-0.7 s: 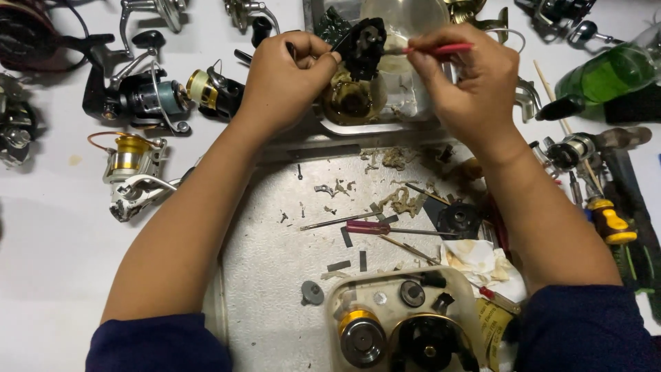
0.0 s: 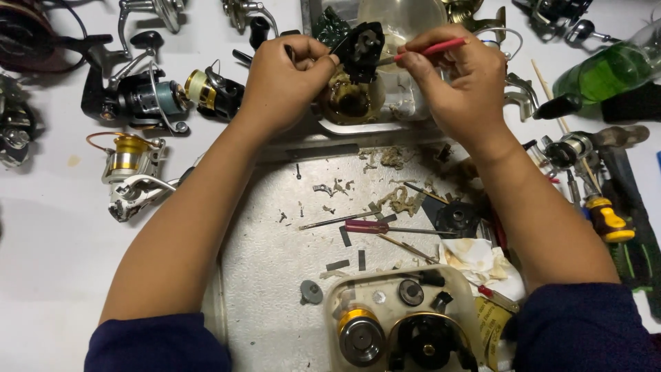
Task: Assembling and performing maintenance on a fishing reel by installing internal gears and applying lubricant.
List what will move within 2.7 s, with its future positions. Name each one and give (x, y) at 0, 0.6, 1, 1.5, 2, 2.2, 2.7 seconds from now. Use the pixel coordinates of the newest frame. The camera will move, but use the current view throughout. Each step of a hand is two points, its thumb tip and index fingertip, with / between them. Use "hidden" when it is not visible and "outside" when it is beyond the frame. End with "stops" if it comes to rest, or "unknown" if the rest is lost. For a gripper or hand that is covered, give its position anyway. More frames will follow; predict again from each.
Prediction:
small red-handled brush: (427, 51) (423, 63) (418, 69) (423, 62) (440, 51) (440, 52) (438, 62)
left hand: (336, 59)/(331, 76) (338, 58)/(333, 74) (335, 55)/(333, 72) (335, 56)/(333, 68) (334, 57)/(333, 69) (333, 59)/(332, 65) (333, 58)/(334, 59)
right hand: (406, 55)/(408, 52) (397, 68)/(400, 61) (398, 71)/(400, 65) (399, 67)/(400, 62) (417, 58)/(418, 54) (419, 53)/(420, 49) (417, 64)/(416, 61)

